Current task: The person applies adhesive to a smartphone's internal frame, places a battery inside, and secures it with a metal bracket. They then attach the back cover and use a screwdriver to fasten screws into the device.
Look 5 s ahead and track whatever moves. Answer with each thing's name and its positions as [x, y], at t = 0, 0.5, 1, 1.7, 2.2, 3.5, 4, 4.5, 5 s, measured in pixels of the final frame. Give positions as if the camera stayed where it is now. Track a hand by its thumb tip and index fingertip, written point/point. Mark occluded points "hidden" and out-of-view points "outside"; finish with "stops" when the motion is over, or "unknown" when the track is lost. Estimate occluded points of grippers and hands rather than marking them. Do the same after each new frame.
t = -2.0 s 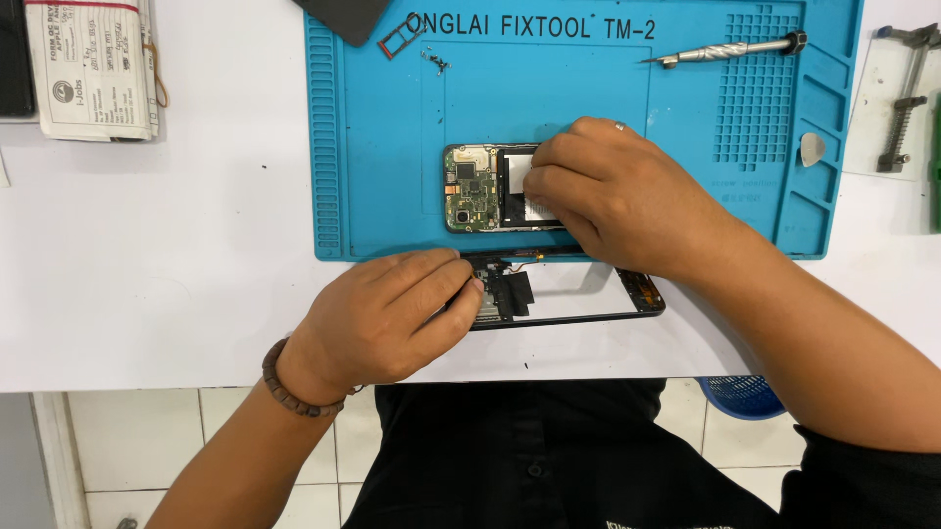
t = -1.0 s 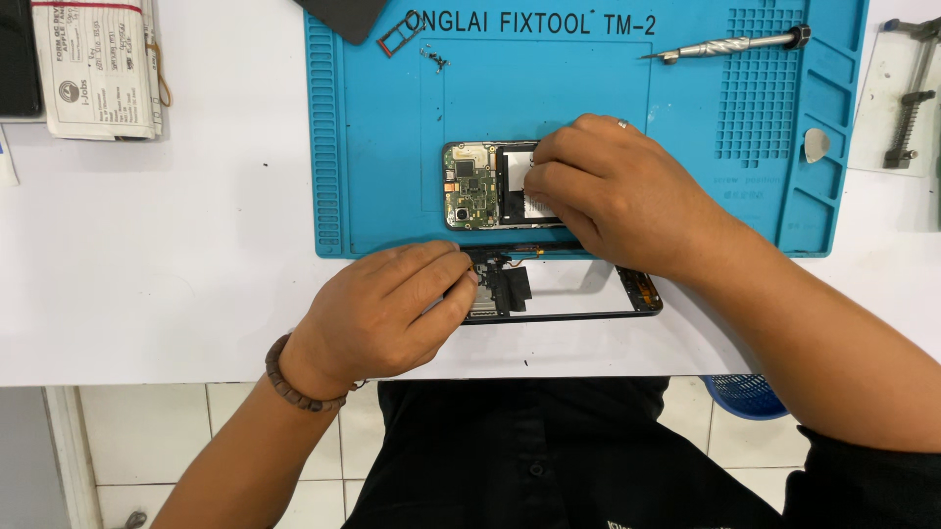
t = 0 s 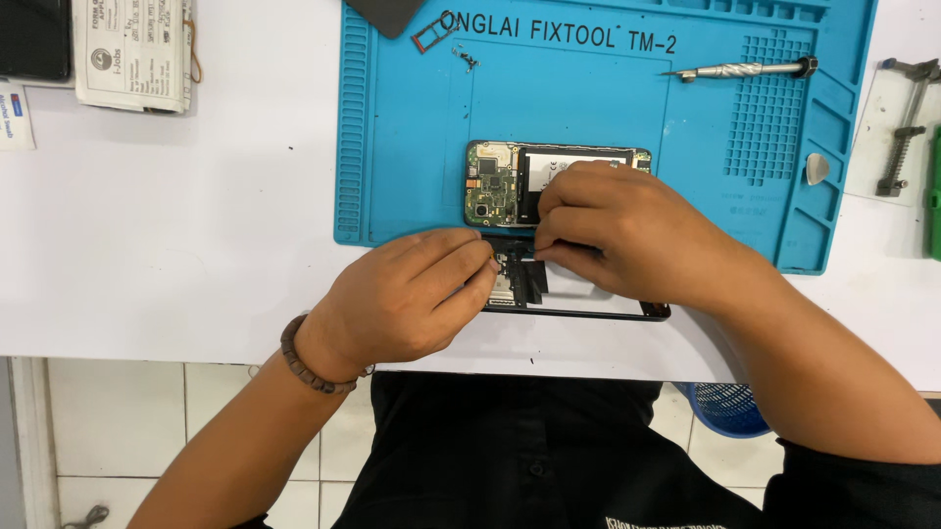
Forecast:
black phone midframe: [556, 281] [552, 278] [541, 274] [537, 275] [537, 275] [537, 276] [561, 263] [565, 241] [564, 198]
left hand: [481, 269]/[486, 271] [476, 268]/[485, 266] [480, 261]/[482, 265] [480, 258]/[481, 267] [482, 259]/[478, 268] [474, 256]/[475, 268] [468, 274]/[485, 261] [481, 251]/[484, 219] [492, 240]/[483, 157]
right hand: [538, 247]/[545, 248] [537, 226]/[532, 223] [526, 215]/[522, 209] [525, 212]/[516, 208] [535, 206]/[519, 207] [533, 210]/[517, 207] [690, 313]/[680, 205] [660, 257]/[663, 242] [649, 204]/[657, 166]

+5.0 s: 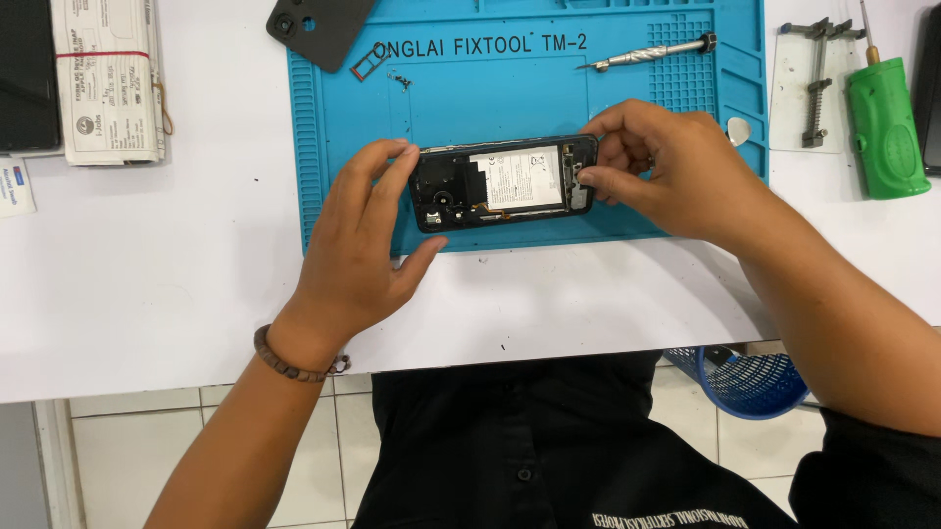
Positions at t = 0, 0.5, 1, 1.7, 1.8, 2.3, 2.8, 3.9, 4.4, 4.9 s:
smartphone body with white battery: [507, 181] [505, 179] [508, 185] [508, 186] [510, 187] [506, 180] [507, 174] [511, 140] [534, 135] [546, 116]
black phone midframe: [503, 185] [502, 180] [502, 178] [501, 176] [503, 177] [501, 177] [500, 177] [512, 143] [537, 134] [555, 108]
left hand: [444, 233]/[417, 155] [441, 225]/[432, 155] [447, 222]/[432, 158] [449, 216]/[434, 156] [449, 216]/[435, 156] [449, 226]/[437, 163] [449, 224]/[441, 166] [477, 160]/[473, 119] [520, 126]/[519, 130] [530, 129]/[531, 117]
right hand: [585, 181]/[586, 146] [581, 174]/[575, 136] [583, 173]/[569, 127] [573, 216]/[564, 130] [574, 214]/[564, 129] [573, 218]/[564, 130] [568, 212]/[561, 150] [572, 137]/[569, 123] [563, 124]/[554, 121] [589, 145]/[617, 63]

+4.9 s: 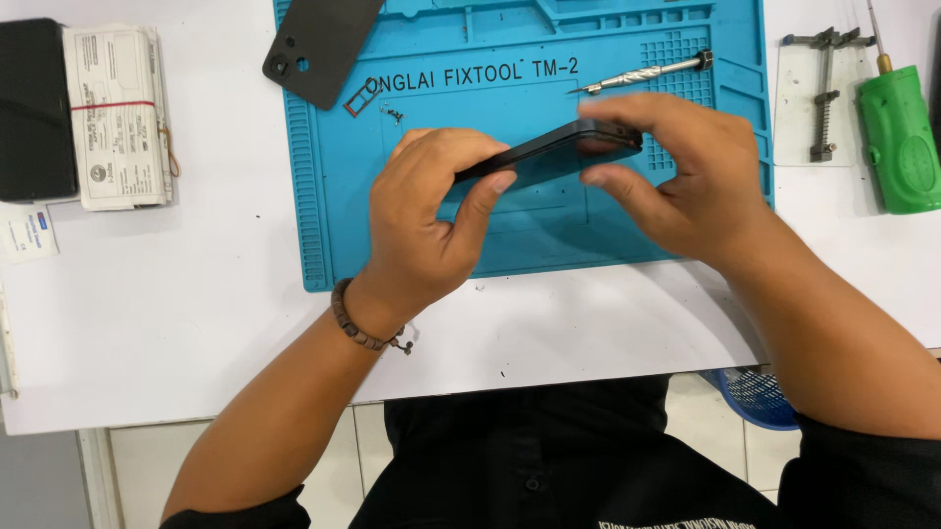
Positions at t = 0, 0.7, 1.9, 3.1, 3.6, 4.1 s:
smartphone body with white battery: [532, 148] [545, 203] [532, 199] [551, 178] [556, 195] [558, 216]
black phone midframe: [532, 150] [545, 202] [532, 199] [551, 180] [556, 200] [557, 227]
left hand: [504, 176]/[508, 161] [525, 216]/[536, 196] [528, 215]/[526, 184] [515, 192]/[515, 182] [527, 205]/[529, 195] [540, 242]/[536, 191]
right hand: [571, 181]/[593, 103] [548, 219]/[549, 180] [527, 205]/[540, 186] [589, 206]/[589, 139] [601, 201]/[589, 177] [588, 235]/[576, 200]

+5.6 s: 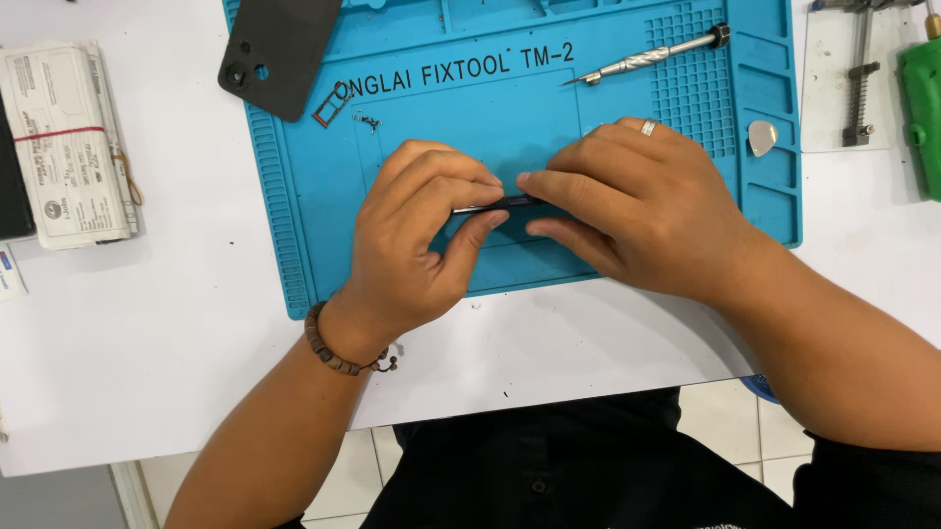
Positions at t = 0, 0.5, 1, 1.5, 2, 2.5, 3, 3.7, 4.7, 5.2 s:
smartphone body with white battery: [510, 203] [500, 198] [508, 193] [521, 182] [538, 143] [532, 159] [526, 179] [523, 213] [530, 202] [533, 204]
black phone midframe: [510, 203] [501, 198] [508, 192] [520, 181] [527, 146] [524, 160] [521, 179] [519, 212] [526, 201] [528, 203]
left hand: [504, 204]/[500, 204] [490, 202]/[476, 194] [475, 201]/[462, 196] [460, 196]/[449, 195] [376, 175]/[378, 86] [413, 192]/[422, 97] [399, 158]/[431, 183] [311, 126]/[321, 104] [356, 114]/[360, 110] [348, 114]/[352, 125]
right hand: [529, 221]/[528, 180] [540, 199]/[539, 172] [557, 193]/[557, 175] [584, 194]/[585, 177] [615, 164]/[603, 126] [567, 167]/[584, 97] [553, 191]/[567, 104] [557, 267]/[528, 160] [559, 253]/[543, 144] [677, 57]/[683, 43]

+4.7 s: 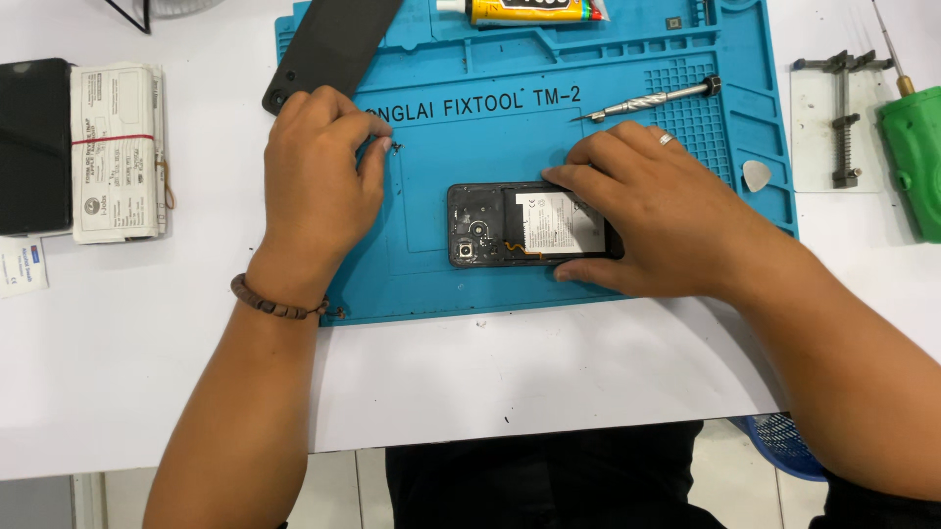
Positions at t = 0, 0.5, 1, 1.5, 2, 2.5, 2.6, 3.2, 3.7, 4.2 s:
silver precision screwdriver: [650, 100] [642, 105] [662, 92] [630, 145] [622, 166] [599, 172] [570, 170] [469, 149] [481, 152] [483, 171]
left hand: [381, 136]/[385, 132] [374, 134]/[377, 143] [387, 126]/[393, 128] [484, 199]/[469, 155] [487, 203]/[475, 162] [496, 200]/[490, 163] [491, 202]/[491, 159] [465, 206]/[484, 152] [472, 209]/[486, 155] [392, 152]/[407, 115]
right hand: [565, 272]/[552, 168] [675, 102]/[680, 90] [674, 97]/[692, 75] [644, 151]/[683, 99] [616, 171]/[664, 127] [565, 176]/[625, 125] [545, 172]/[592, 114] [500, 160]/[483, 115] [504, 166]/[486, 116] [496, 189]/[500, 144]

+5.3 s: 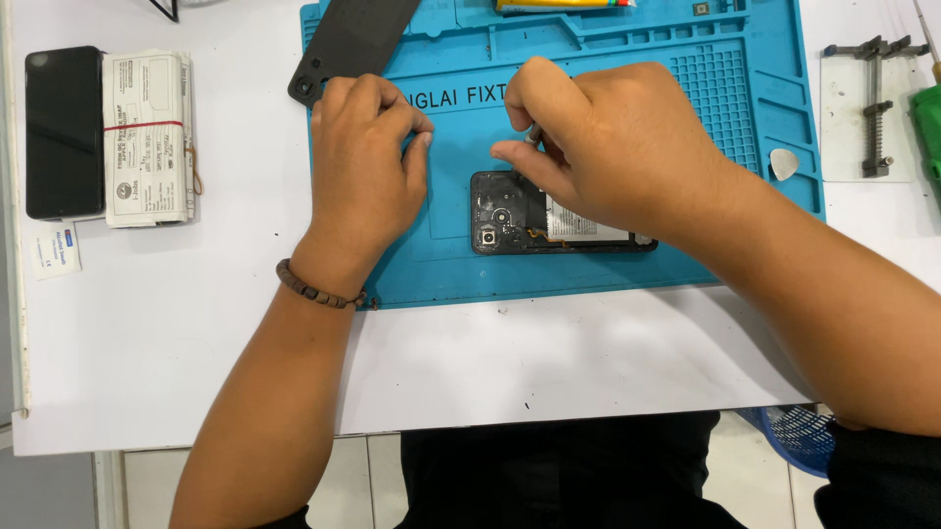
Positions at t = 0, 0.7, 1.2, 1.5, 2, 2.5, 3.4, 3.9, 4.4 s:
silver precision screwdriver: [532, 135] [529, 140] [530, 138] [531, 136] [530, 136] [529, 137] [528, 137] [545, 114] [539, 120]
left hand: [421, 133]/[423, 134] [399, 99]/[407, 102] [396, 117]/[401, 79] [398, 117]/[407, 89] [398, 128]/[405, 97] [400, 131]/[413, 111] [402, 136]/[413, 136] [390, 125]/[403, 125] [398, 143]/[406, 138]
right hand: [505, 148]/[532, 114] [530, 152]/[520, 123] [509, 146]/[528, 119] [536, 157]/[525, 119] [534, 156]/[523, 119] [525, 150]/[525, 121] [520, 152]/[511, 107] [530, 135]/[528, 84] [525, 126]/[521, 85]

